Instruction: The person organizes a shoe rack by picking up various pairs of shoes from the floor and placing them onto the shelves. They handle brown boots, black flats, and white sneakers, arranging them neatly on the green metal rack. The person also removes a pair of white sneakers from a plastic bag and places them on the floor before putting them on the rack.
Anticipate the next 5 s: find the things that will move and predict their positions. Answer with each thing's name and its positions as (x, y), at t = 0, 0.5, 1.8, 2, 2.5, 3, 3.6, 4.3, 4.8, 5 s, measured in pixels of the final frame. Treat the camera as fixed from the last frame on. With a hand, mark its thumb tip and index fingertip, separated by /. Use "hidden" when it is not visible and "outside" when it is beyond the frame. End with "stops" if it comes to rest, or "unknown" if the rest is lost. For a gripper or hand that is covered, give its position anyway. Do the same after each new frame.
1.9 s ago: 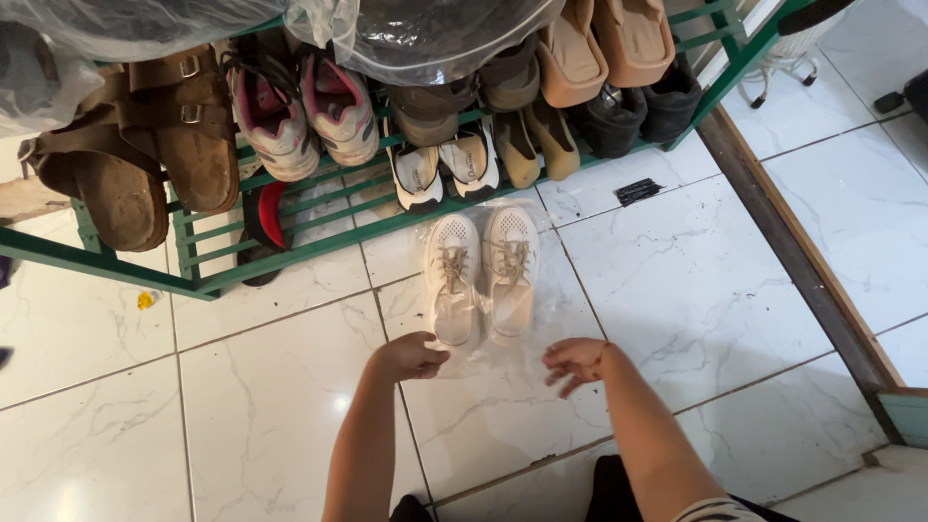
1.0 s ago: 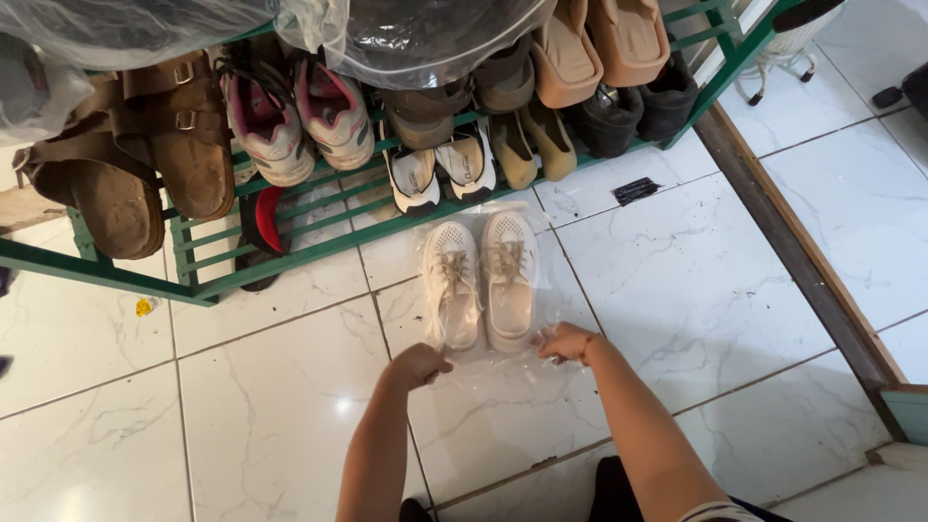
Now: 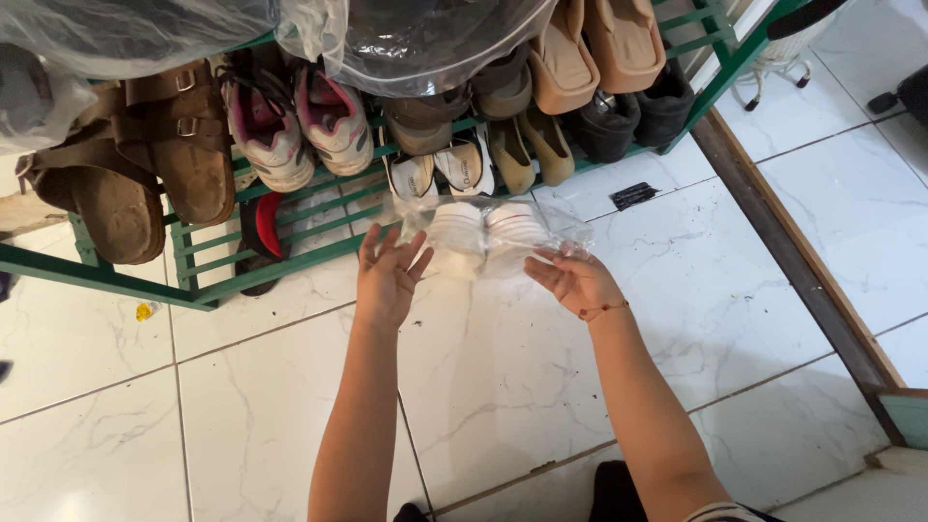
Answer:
white sneakers in clear plastic bag: (487, 238) (491, 240) (487, 267) (488, 266) (489, 270) (494, 276) (494, 285) (486, 296) stops
left hand: (403, 253)/(378, 226) (444, 264)/(363, 202) (432, 276)/(434, 284) (432, 274)/(434, 283) (437, 274)/(431, 260) (442, 290)/(439, 251) (458, 347)/(475, 338) (423, 332)/(404, 359) (461, 329)/(435, 353) (468, 343)/(437, 347)
right hand: (558, 262)/(562, 255) (564, 270)/(556, 264) (561, 248)/(580, 215) (564, 247)/(566, 223) (566, 258)/(564, 249) (562, 264)/(558, 252) (581, 328)/(567, 313) (546, 316)/(560, 318) (524, 320)/(543, 334) (511, 342)/(540, 339)

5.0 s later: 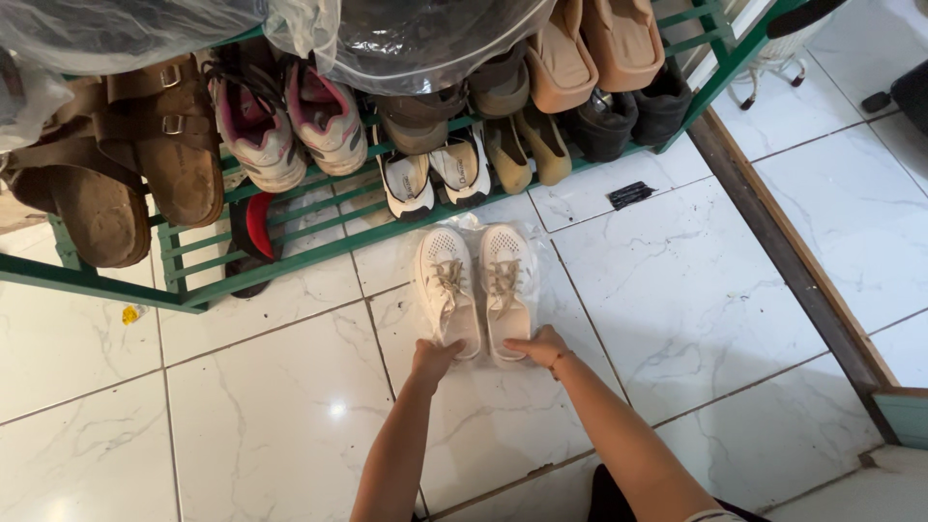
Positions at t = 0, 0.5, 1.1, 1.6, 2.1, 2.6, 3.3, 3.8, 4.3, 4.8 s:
white sneakers in clear plastic bag: (477, 293) (498, 296) (513, 253) (508, 247) (537, 257) (750, 266) outside outside hidden hidden
left hand: (464, 343)/(433, 346) (488, 355)/(459, 345) (494, 321)/(463, 309) (487, 320)/(459, 309) (511, 335)/(480, 320) (659, 392)/(591, 351) (911, 508)/(681, 417) outside/(503, 489) unknown
right hand: (507, 343)/(536, 340) (542, 360)/(545, 338) (553, 334)/(548, 302) (548, 333)/(545, 300) (580, 352)/(581, 324) (809, 460)/(744, 387) outside outside unknown

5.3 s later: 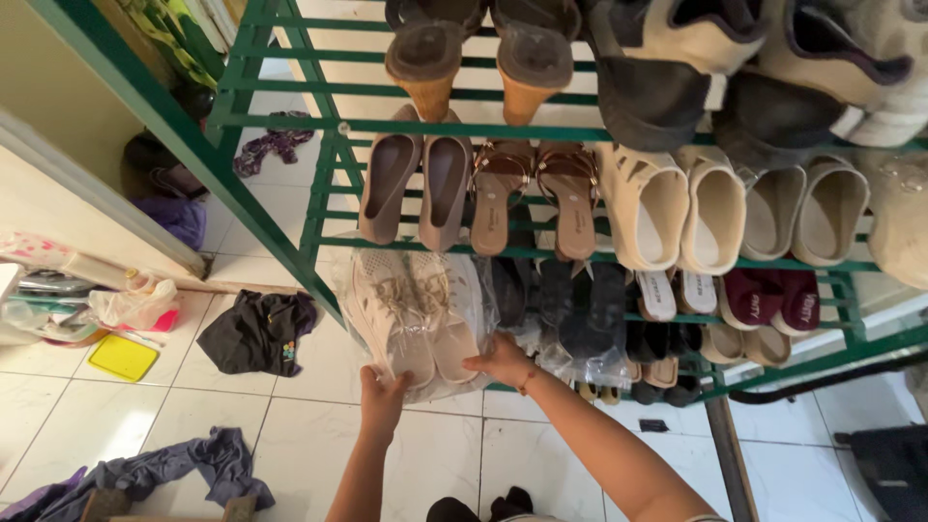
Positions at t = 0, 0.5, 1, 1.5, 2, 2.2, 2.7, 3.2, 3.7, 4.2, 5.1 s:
white sneakers in clear plastic bag: (418, 316) (391, 295) (393, 296) (392, 290) (377, 279) (381, 281) (386, 282) (404, 285) stops
left hand: (407, 375)/(386, 372) (370, 321)/(346, 316) (372, 303)/(356, 301) (379, 294)/(360, 271) (428, 287)/(427, 254) (427, 284)/(431, 252) (432, 289)/(427, 255) (475, 310)/(477, 287) (539, 307)/(548, 290) (522, 267)/(521, 227) (500, 283)/(483, 277)
right hand: (464, 364)/(473, 346) (425, 329)/(431, 315) (421, 311)/(440, 287) (418, 321)/(437, 301) (447, 323)/(456, 298) (476, 315)/(486, 291) (522, 327)/(532, 310) (581, 340)/(589, 324) (659, 334)/(668, 315) (707, 289)/(720, 249) (709, 270)/(704, 244)

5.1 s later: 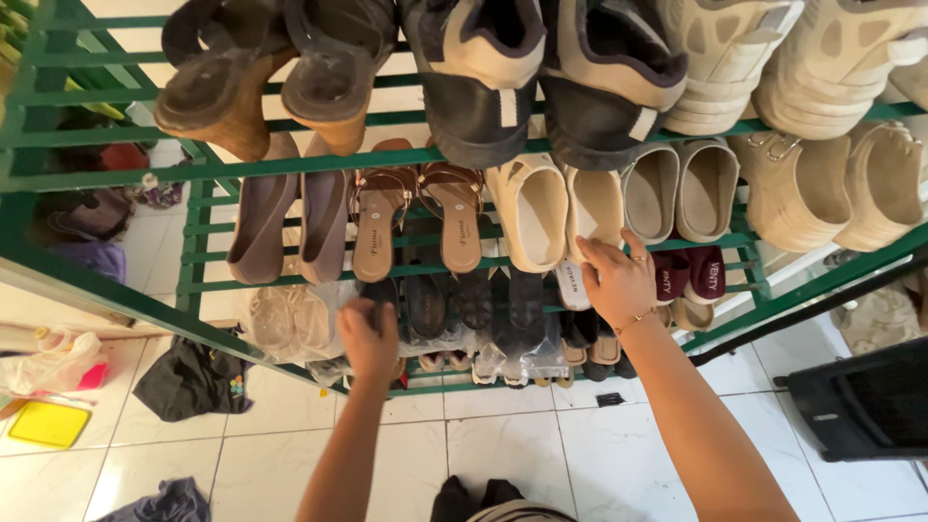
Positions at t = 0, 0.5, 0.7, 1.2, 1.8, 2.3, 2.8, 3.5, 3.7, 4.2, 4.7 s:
black flat shoe: (380, 299) (384, 297) (388, 299) (385, 311) (382, 310) (388, 328) (416, 331) (396, 318) (396, 317) (374, 307) (374, 307)
black flat shoe: (425, 302) (425, 302) (425, 302) (429, 306) (430, 304) (442, 338) (477, 338) (437, 305) stops
left hand: (389, 306)/(371, 302) (410, 318)/(396, 306) (413, 303)/(392, 292) (408, 283)/(401, 280) (404, 296)/(400, 295) (408, 340)/(403, 341) (445, 348)/(438, 353) (411, 300)/(407, 296) (412, 305)/(407, 300) (374, 332)/(378, 333) (230, 137)/(153, 77)
right hand: (588, 263)/(578, 238) (593, 262)/(586, 238) (591, 263)/(584, 239) (587, 268)/(583, 246) (584, 266)/(581, 244) (583, 287)/(588, 253) (495, 381)/(501, 352) (442, 325)/(448, 305) (436, 319)/(459, 295) (446, 324)/(464, 304) (318, 169)/(319, 92)

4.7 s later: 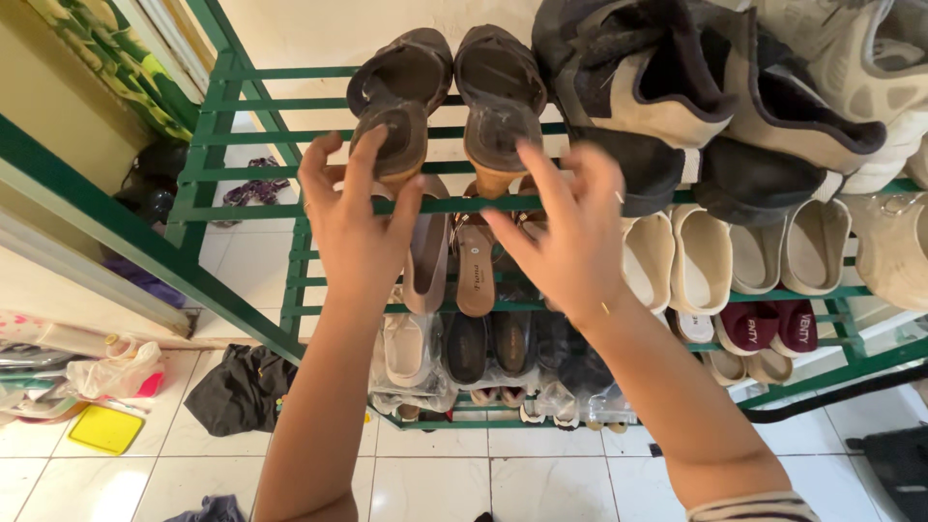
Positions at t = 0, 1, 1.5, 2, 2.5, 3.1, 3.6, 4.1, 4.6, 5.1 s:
brown wedge sandal: (396, 109) (413, 218) (497, 357) (535, 280) (514, 218) (513, 223) (505, 244) stops
brown wedge sandal: (500, 104) (574, 217) (647, 341) (646, 276) (583, 223) (581, 231) stops
black flat shoe: (513, 336) (513, 336) (513, 336) (513, 336) (513, 336) (513, 336) (513, 336) (505, 349) (515, 345) (541, 361)
left hand: (417, 180)/(379, 128) (446, 338)/(401, 316) (513, 466)/(473, 451) (557, 361)/(533, 339) (539, 271)/(520, 239) (530, 312)/(522, 263) (480, 361)/(471, 348) (475, 348)/(472, 340) (458, 360)/(464, 370) (474, 370)/(473, 373)
right hand: (492, 214)/(522, 149) (599, 342)/(639, 314) (701, 452)/(723, 457) (677, 372)/(710, 349) (568, 272)/(582, 239) (576, 320)/(595, 302) (529, 376)/(542, 369) (507, 363)/(513, 374) (529, 364)/(524, 366) (567, 402)/(558, 405)

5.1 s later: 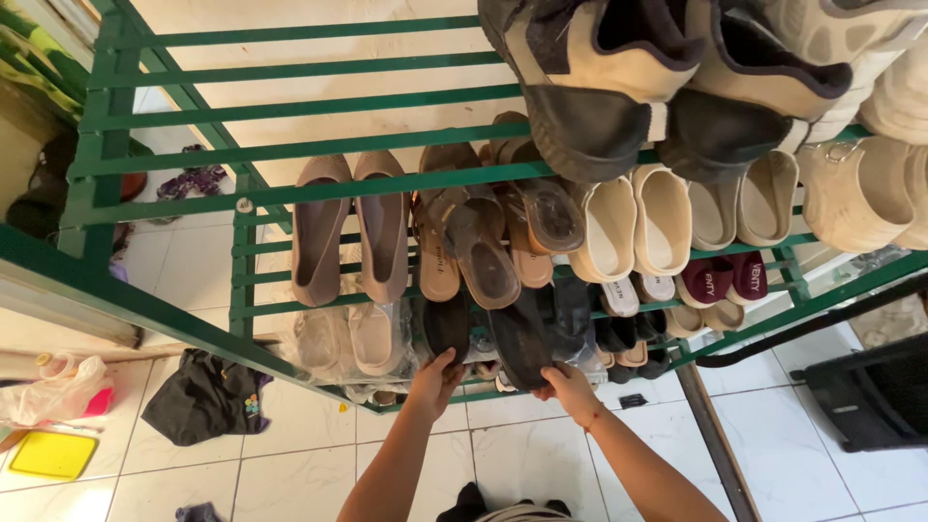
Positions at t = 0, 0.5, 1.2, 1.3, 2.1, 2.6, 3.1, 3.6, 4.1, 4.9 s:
black flat shoe: (445, 322) (448, 370) (401, 447) (400, 447) (387, 420) (368, 402) (385, 397) (373, 414) (342, 454) (290, 157)
black flat shoe: (518, 334) (566, 356) (560, 381) (553, 360) (481, 93) (456, 72) (458, 73) (451, 60) stops
left hand: (450, 351)/(449, 353) (413, 411)/(413, 416) outside/(347, 494) outside/(347, 494) (335, 475)/(343, 474) (320, 456)/(331, 452) (329, 449)/(338, 441) (308, 477)/(322, 461) outside/(270, 474) (258, 259)/(286, 262)
right hand: (546, 368)/(537, 372) (622, 377)/(611, 372) (658, 400)/(624, 384) (652, 391)/(617, 368) (503, 202)/(514, 229) (489, 179)/(484, 209) (438, 221)/(438, 174) (442, 200)/(436, 147) (447, 198)/(434, 153) (450, 195)/(435, 154)

